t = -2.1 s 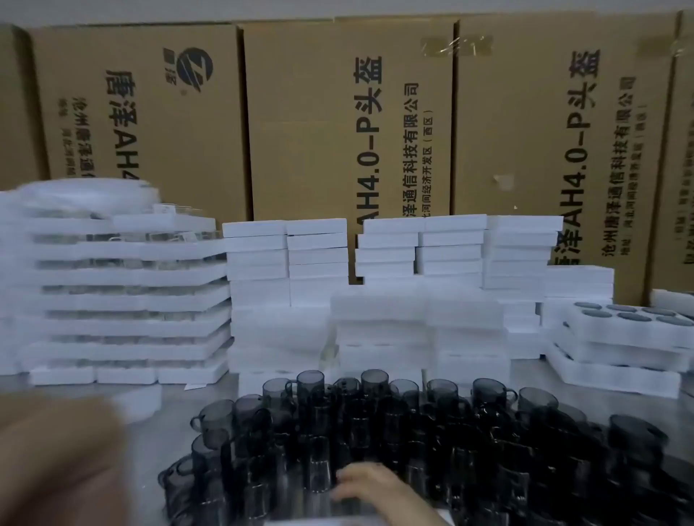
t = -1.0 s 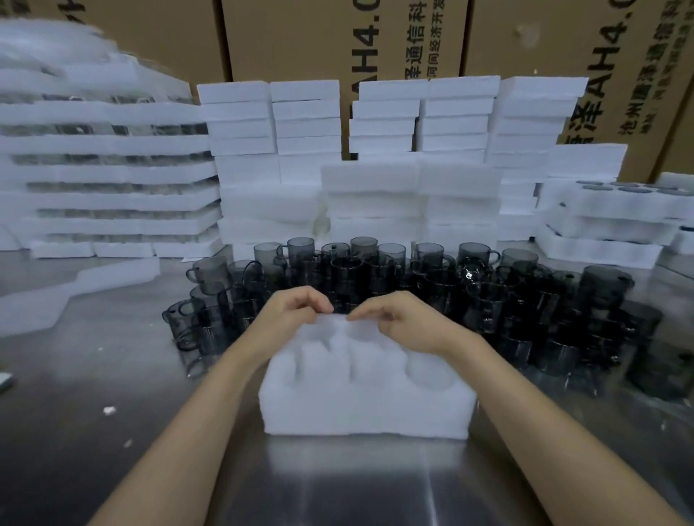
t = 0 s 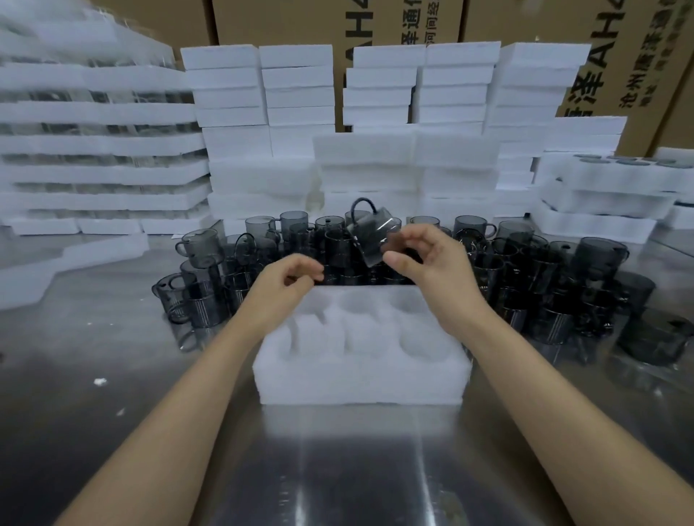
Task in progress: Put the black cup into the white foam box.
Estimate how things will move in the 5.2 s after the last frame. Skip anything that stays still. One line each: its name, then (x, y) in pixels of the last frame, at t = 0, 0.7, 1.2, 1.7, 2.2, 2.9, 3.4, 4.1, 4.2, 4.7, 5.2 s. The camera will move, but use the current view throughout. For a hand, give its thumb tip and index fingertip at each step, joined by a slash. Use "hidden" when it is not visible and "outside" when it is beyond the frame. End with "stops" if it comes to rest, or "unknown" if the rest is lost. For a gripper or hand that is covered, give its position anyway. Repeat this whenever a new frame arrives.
smoky black glass cup: (374, 234) (330, 257) (324, 268) (308, 292) (311, 300) stops
smoky black glass cup: (486, 277) (486, 277) (486, 277) (486, 277) (486, 277) (475, 280) (424, 234) (362, 274) (360, 285) (357, 301) (361, 300)
left hand: (311, 277)/(326, 268) (320, 270)/(341, 222) (304, 267)/(324, 244) (304, 272)/(320, 279) (319, 275)/(322, 284) (313, 273)/(301, 297) (312, 272)/(298, 298) stops
right hand: (384, 258)/(392, 238) (342, 257)/(332, 258) (338, 279)/(343, 271) (326, 303)/(318, 281) (329, 308)/(318, 295) (465, 244)/(487, 246) (422, 227)/(422, 234) (353, 286)/(366, 236) (348, 294)/(354, 255) (338, 315)/(340, 283) (491, 251)/(500, 234)

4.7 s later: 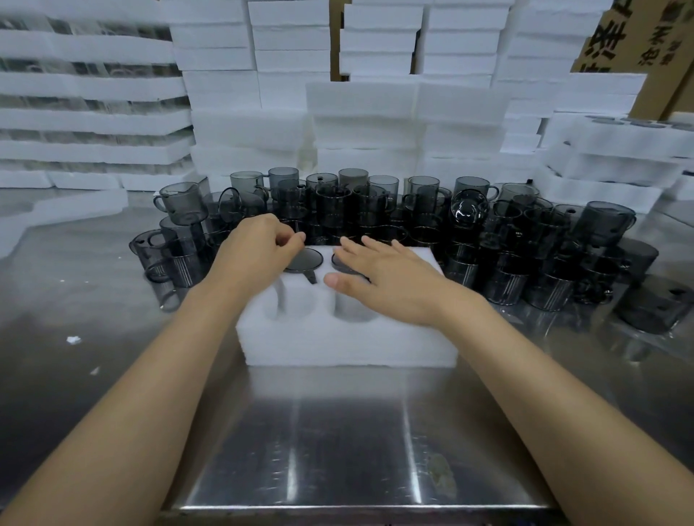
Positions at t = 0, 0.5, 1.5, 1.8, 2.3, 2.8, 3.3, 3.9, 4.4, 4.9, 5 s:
smoky black glass cup: hidden (509, 222) (413, 222) (409, 245) (406, 252) (400, 263) stops
smoky black glass cup: hidden hidden hidden hidden hidden hidden hidden (211, 191) (330, 239) (292, 261) (284, 276)
left hand: (301, 229)/(286, 251) (301, 229)/(282, 254) (301, 229)/(287, 253) (301, 229)/(286, 255) (300, 228)/(285, 251) (231, 207)/(235, 219) (195, 237)/(164, 251) (218, 175)/(205, 193) (329, 236)/(327, 232) (197, 165)/(242, 195) (206, 172)/(247, 199)
right hand: (328, 275)/(331, 243) (493, 211)/(504, 194) (419, 209)/(415, 215) (401, 249)/(402, 248) (400, 258)/(405, 265) (368, 271)/(376, 237) (370, 264)/(377, 238) (370, 265)/(375, 241) (335, 265)/(330, 230) (296, 271)/(291, 252) (292, 286)/(286, 270)

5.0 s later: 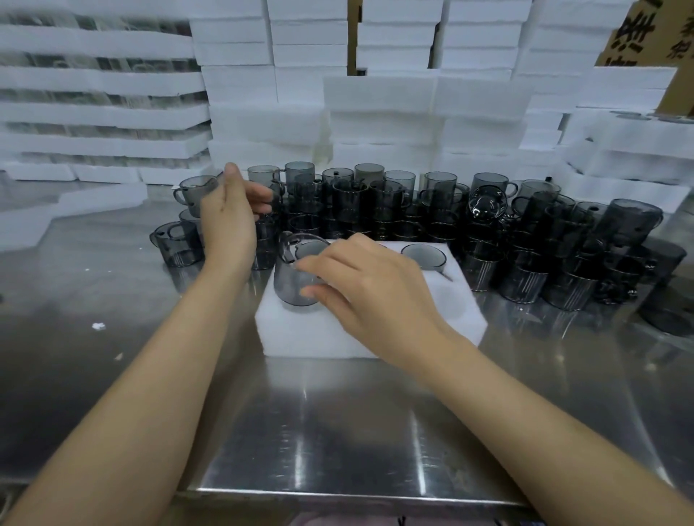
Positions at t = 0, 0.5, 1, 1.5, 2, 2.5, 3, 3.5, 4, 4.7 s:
smoky black glass cup: (300, 269) (304, 285) (303, 286) (299, 295) (301, 297) (306, 293) stops
smoky black glass cup: (487, 205) (487, 205) (487, 205) (487, 205) (487, 205) (490, 202) (489, 204) (417, 196) (412, 206) (371, 280)
left hand: (227, 164)/(266, 192) (244, 186)/(269, 203) (258, 192)/(283, 209) (302, 206)/(317, 221) (301, 208)/(316, 224) (302, 206)/(318, 223) (295, 204)/(315, 223) (295, 205)/(315, 224) (298, 205)/(315, 225) (301, 206)/(317, 227)
right hand: (311, 278)/(306, 262) (314, 280)/(306, 288) (305, 284)/(299, 290) (285, 352)/(271, 263) (281, 320)/(291, 307) (470, 207)/(465, 235) (473, 215)/(472, 233) (435, 195)/(447, 166) (424, 186)/(418, 214) (373, 294)/(381, 292)

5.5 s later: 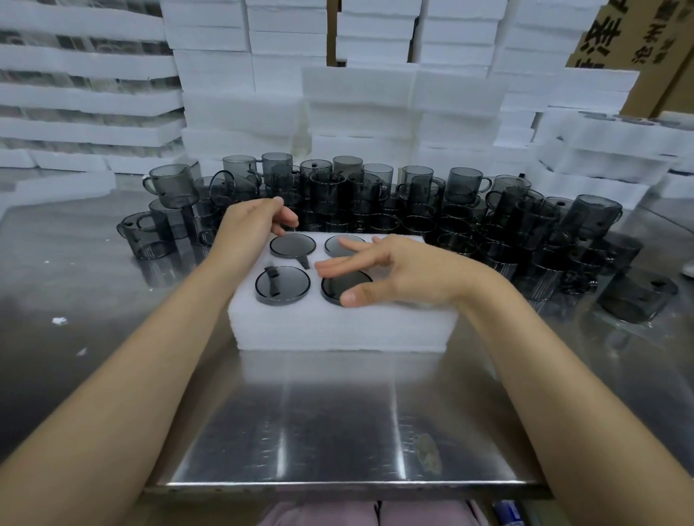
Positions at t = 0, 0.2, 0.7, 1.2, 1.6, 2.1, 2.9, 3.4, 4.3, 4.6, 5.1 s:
white six-slot foam box: (343, 292) (343, 292) (343, 292) (343, 292) (343, 292) (343, 292) (343, 292) (343, 292) (338, 272) (336, 217) (374, 194)
smoky black glass cup: (293, 246) (293, 246) (293, 246) (293, 246) (293, 246) (293, 246) (293, 246) (293, 246) (285, 226) (269, 184) (313, 155)
smoky black glass cup: (345, 246) (345, 246) (345, 246) (345, 246) (345, 246) (345, 246) (345, 246) (345, 246) (344, 225) (327, 169) (372, 149)
smoky black glass cup: (400, 247) (400, 247) (400, 247) (400, 247) (400, 247) (400, 247) (400, 247) (400, 247) (406, 223) (389, 153) (432, 142)
smoky black glass cup: (282, 285) (282, 285) (282, 285) (282, 285) (282, 285) (282, 285) (282, 285) (282, 285) (268, 273) (271, 242) (311, 200)
smoky black glass cup: (346, 286) (349, 286) (349, 286) (349, 286) (349, 286) (349, 286) (349, 286) (349, 286) (342, 271) (339, 225) (377, 194)
smoky black glass cup: (518, 215) (518, 215) (516, 207) (478, 188) (430, 233) (423, 269) (418, 278) (414, 288) (415, 271) (408, 208) (446, 186)
left hand: (278, 198)/(294, 219) (277, 197)/(294, 219) (278, 198)/(295, 221) (278, 198)/(294, 221) (279, 198)/(295, 222) (279, 198)/(296, 222) (280, 198)/(297, 222) (278, 200)/(295, 222) (278, 227)/(268, 240) (258, 178)/(258, 201) (312, 193)/(326, 192)
right hand: (341, 303)/(317, 274) (358, 247)/(349, 231) (505, 214)/(508, 200) (477, 164)/(482, 173) (428, 224)/(435, 228) (436, 282)/(433, 265) (420, 270)/(393, 241) (419, 298)/(381, 268) (416, 235)/(423, 183) (409, 221)/(398, 187) (466, 174)/(436, 182)

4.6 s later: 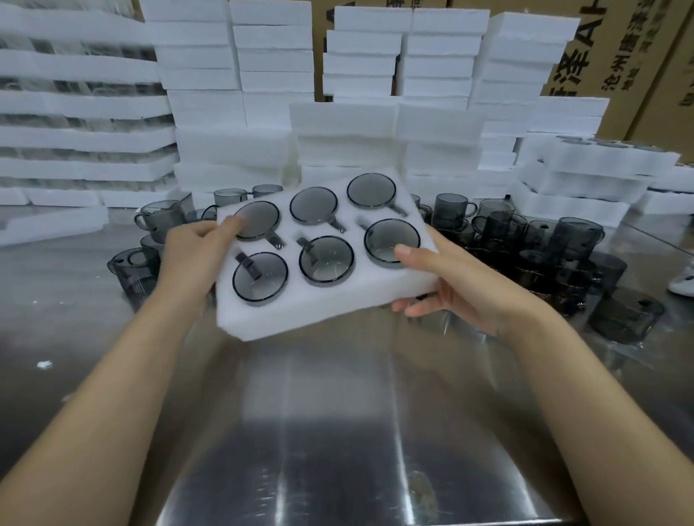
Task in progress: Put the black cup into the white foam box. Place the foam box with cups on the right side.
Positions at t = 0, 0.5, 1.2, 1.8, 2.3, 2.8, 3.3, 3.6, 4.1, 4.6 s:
white six-slot foam box: (323, 252) (360, 228) (627, 77) (647, 223) (581, 231) (541, 223) (522, 215) stops
smoky black glass cup: (257, 220) (300, 192) outside (612, 190) (554, 204) (520, 196) (513, 197) stops
smoky black glass cup: (313, 205) (355, 186) (662, 22) (651, 195) (588, 209) (546, 204) (538, 206) stops
smoky black glass cup: (371, 191) (411, 180) outside outside (630, 218) (576, 214) (567, 216) stops
smoky black glass cup: (260, 277) (299, 236) (523, 66) (573, 211) (531, 210) (498, 200) (487, 197) stops
smoky black glass cup: (326, 259) (362, 229) (583, 99) (608, 220) (567, 218) (523, 210) (510, 207) stops
smoky black glass cup: (391, 242) (427, 222) (667, 136) (663, 230) (615, 227) (555, 219) (539, 220) stops
white six-slot foam box: (439, 124) (439, 124) (439, 124) (439, 124) (439, 124) (439, 124) (439, 124) (439, 124) (436, 121) (432, 100)
left hand: (246, 215)/(247, 236) (298, 229)/(313, 228) (312, 253)/(357, 278) (321, 251)/(366, 293) (321, 252)/(368, 294) (332, 252)/(374, 295) (348, 261)/(359, 297) (360, 274)/(348, 303) (365, 280)/(352, 303) (364, 280)/(346, 301)
right hand: (394, 255)/(382, 220) (447, 206)/(419, 213) (673, 140)/(664, 132) (674, 224)/(683, 229) (631, 232)/(621, 245) (594, 242)/(586, 254) (651, 244)/(627, 243) (673, 215)/(665, 188) (459, 141)/(468, 87) (451, 128)/(455, 114)

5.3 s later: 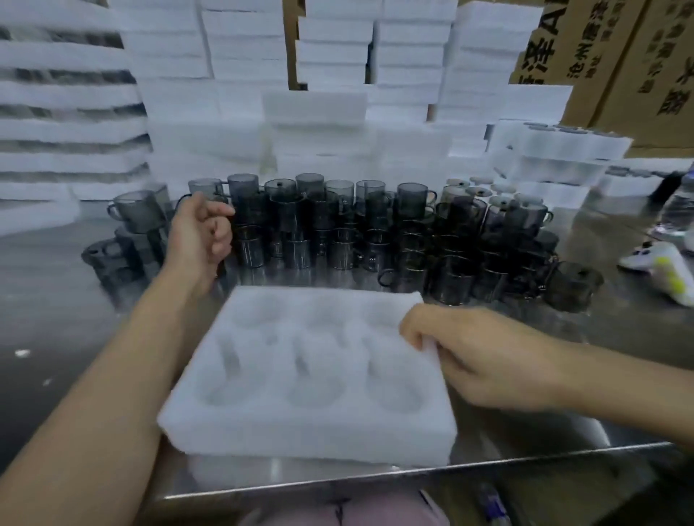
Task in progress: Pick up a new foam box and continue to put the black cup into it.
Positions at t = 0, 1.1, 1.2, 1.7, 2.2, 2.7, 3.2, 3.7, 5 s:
white six-slot foam box: (314, 369) (351, 311) stops
smoky black glass cup: hidden (311, 163) (302, 199) (290, 241) (282, 254) (282, 264) (286, 268) (290, 269) (285, 267)
left hand: (206, 196)/(228, 212) (292, 270)/(293, 269) (293, 266)/(294, 260) (261, 228)/(286, 230) (276, 220)/(295, 238) (280, 248)/(298, 237) (286, 250)/(298, 252) (283, 251)/(297, 244) (280, 259)/(291, 235)
right hand: (433, 347)/(408, 343) (329, 163)/(316, 177) (314, 186)/(303, 210) (306, 242)/(302, 241) (291, 248)/(277, 252) (292, 269)/(275, 254) (295, 274)/(291, 284) (440, 276)/(453, 274) (390, 170)/(373, 208)

